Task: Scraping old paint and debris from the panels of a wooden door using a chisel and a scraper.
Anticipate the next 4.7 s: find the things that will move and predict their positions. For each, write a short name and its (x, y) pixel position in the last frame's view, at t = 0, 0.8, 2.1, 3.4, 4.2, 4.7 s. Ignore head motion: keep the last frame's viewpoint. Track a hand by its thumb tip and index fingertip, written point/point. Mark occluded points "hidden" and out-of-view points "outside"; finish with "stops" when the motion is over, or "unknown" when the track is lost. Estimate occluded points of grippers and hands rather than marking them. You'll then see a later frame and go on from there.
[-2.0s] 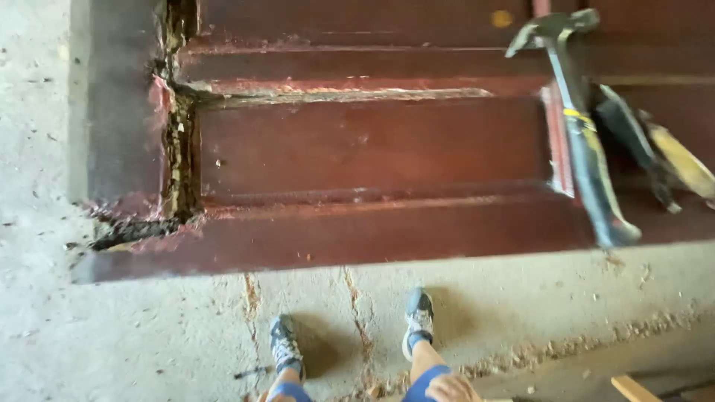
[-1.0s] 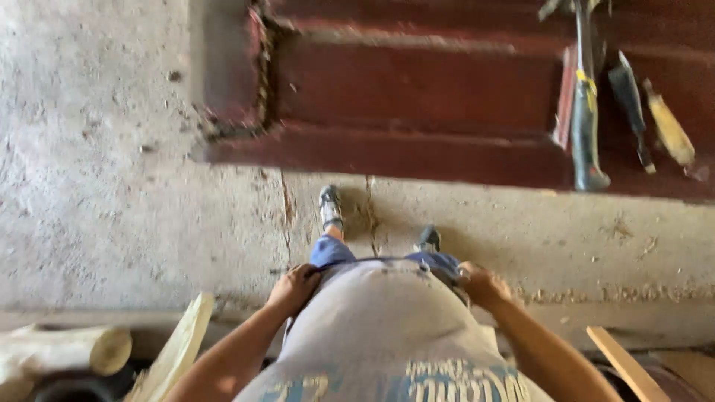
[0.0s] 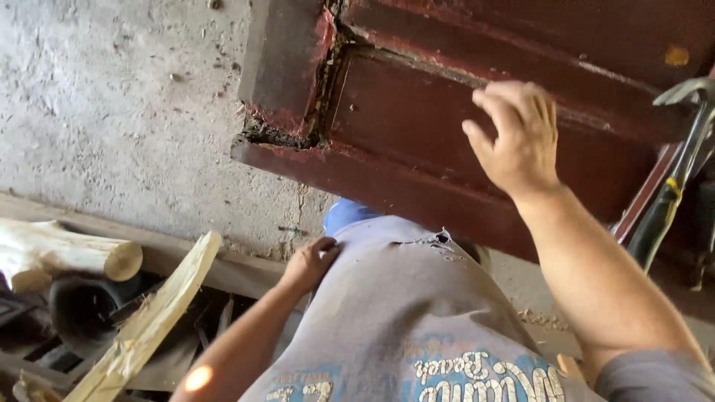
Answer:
black-handled chisel: (708, 240) (708, 240) (628, 138) (461, 89) (434, 77) (455, 94)
left hand: (338, 250)/(336, 245) (333, 226)/(337, 218) (383, 202)/(397, 197) (450, 91)/(463, 98) (431, 78)/(447, 83) (449, 89)/(456, 99)
right hand: (464, 121)/(476, 100) (470, 117)/(484, 94) (685, 155)/(638, 166) (480, 114)/(482, 87) (476, 103)/(454, 77) (484, 121)/(471, 94)

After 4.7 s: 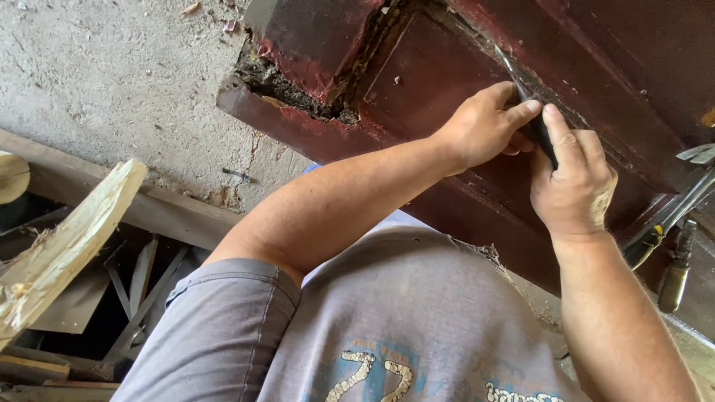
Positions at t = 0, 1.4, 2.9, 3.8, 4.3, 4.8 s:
black-handled chisel: (530, 103) (494, 60) (434, 56) (495, 5) (510, 20) (524, 49)
left hand: (538, 102)/(534, 112) (504, 59)/(510, 91) (399, 73)/(398, 33) (438, 25)/outside (454, 37)/outside (474, 62)/(491, 24)
right hand: (544, 141)/(553, 112) (523, 99)/(525, 64) (524, 217)/(548, 195) (537, 227)/(559, 211) stops

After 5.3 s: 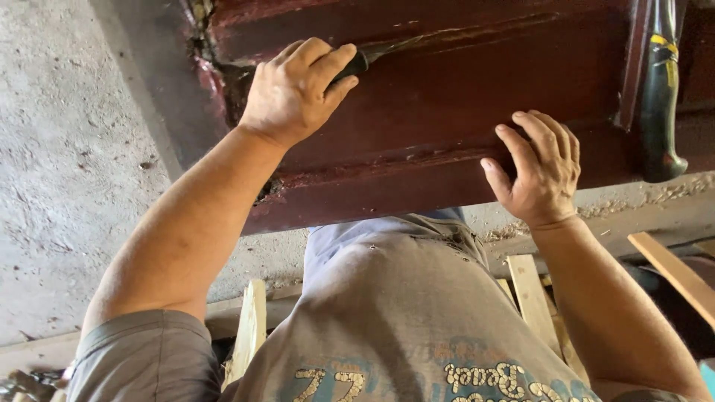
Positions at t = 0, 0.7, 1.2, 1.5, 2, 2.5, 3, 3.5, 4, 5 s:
black-handled chisel: (359, 60) (493, 33) (483, 59) (532, 44) (533, 55) (546, 47) (436, 111) (370, 149) (424, 63) (424, 51)
left hand: (354, 78)/(349, 47) (481, 54)/(487, 22) (476, 91)/(472, 58) (526, 62)/(516, 42) (526, 75)/(523, 51) (522, 78)/(546, 35) (433, 137)/(429, 102) (383, 169)/(382, 141) (405, 110)/(373, 69) (445, 99)/(401, 54)
right hand: (486, 156)/(501, 128) (507, 152)/(520, 129) (512, 150)/(521, 130) (514, 148)/(523, 128) (520, 147)/(526, 129) (516, 146)/(524, 128) (502, 152)/(504, 133) (374, 186)/(374, 123) (439, 85)/(424, 51) (446, 61)/(430, 37)

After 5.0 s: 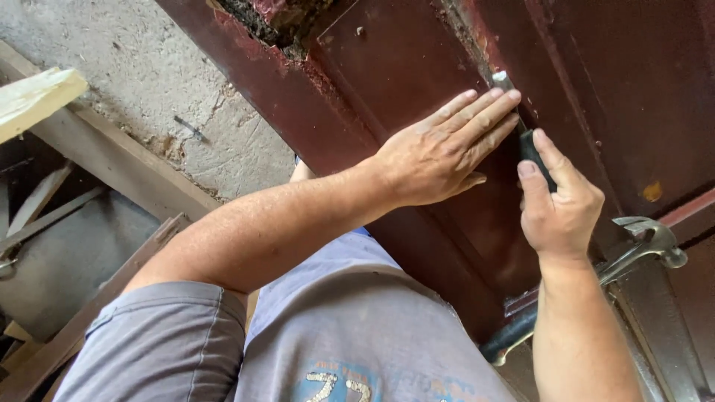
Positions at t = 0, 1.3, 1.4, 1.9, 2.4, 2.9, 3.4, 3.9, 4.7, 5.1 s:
black-handled chisel: (526, 136) (520, 119) (520, 118) (523, 121) (524, 123) (522, 137) (511, 124) (504, 115) (503, 113) (498, 98)
left hand: (482, 180)/(518, 117) (485, 170)/(517, 99) (484, 168)/(516, 101) (483, 172)/(517, 105) (486, 157)/(523, 103) (483, 147)/(513, 109) (476, 137)/(507, 98) (479, 134)/(501, 89) (477, 131)/(503, 85) (480, 126)/(498, 68)
right hand: (528, 162)/(541, 135) (527, 141)/(532, 117) (523, 145)/(535, 122) (528, 148)/(537, 123) (533, 147)/(544, 123) (512, 174)/(540, 148) (506, 167)/(530, 134) (502, 155)/(524, 124) (499, 154)/(521, 124) (500, 138)/(516, 106)

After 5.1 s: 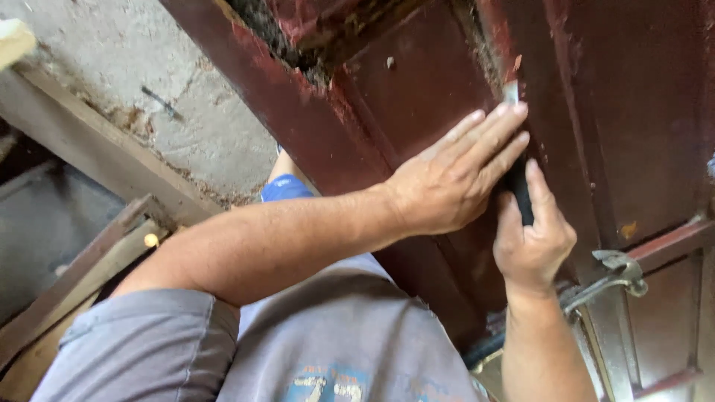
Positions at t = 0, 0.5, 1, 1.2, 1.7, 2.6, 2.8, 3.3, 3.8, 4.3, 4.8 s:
black-handled chisel: (518, 159) (520, 173) (520, 179) (520, 174) (522, 179) (495, 203) (478, 184) (508, 178) (525, 226) (524, 188) (522, 174)
left hand: (498, 182)/(526, 135) (496, 195)/(528, 151) (495, 193)/(527, 153) (494, 188)/(528, 150) (488, 193)/(529, 155) (516, 204)/(511, 181) (501, 186)/(495, 153) (546, 145)/(506, 172) (559, 191)/(525, 215) (557, 143)/(535, 176) (555, 134)/(534, 167)
right hand: (514, 192)/(534, 167) (514, 205)/(537, 182) (513, 214)/(535, 189) (513, 207)/(535, 184) (517, 214)/(538, 190) (489, 242)/(467, 220) (452, 213)/(444, 208) (508, 193)/(488, 202) (523, 248)/(503, 243) (522, 207)/(488, 197) (530, 189)/(494, 176)

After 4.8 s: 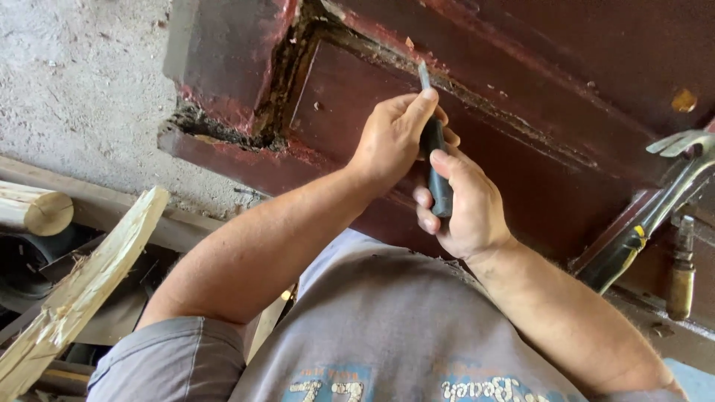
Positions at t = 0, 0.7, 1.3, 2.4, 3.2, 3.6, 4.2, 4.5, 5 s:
black-handled chisel: (433, 136) (455, 156) (455, 150) (498, 156) (490, 123) (487, 118) (498, 112) stops
left hand: (438, 91)/(449, 122) (468, 114)/(474, 142) (466, 107)/(473, 139) (477, 159)/(482, 144) (466, 150)/(481, 119) (460, 154)/(488, 121) (520, 122)/(516, 123) (517, 125)/(519, 119) (516, 120)/(522, 117)
right hand: (437, 148)/(415, 149) (458, 174)/(449, 182) (459, 166)/(446, 176) (513, 186)/(518, 167) (504, 140)/(521, 122) (501, 133)/(518, 117) (518, 125)/(550, 118) (515, 137)/(544, 121) (695, 144)/(651, 131)

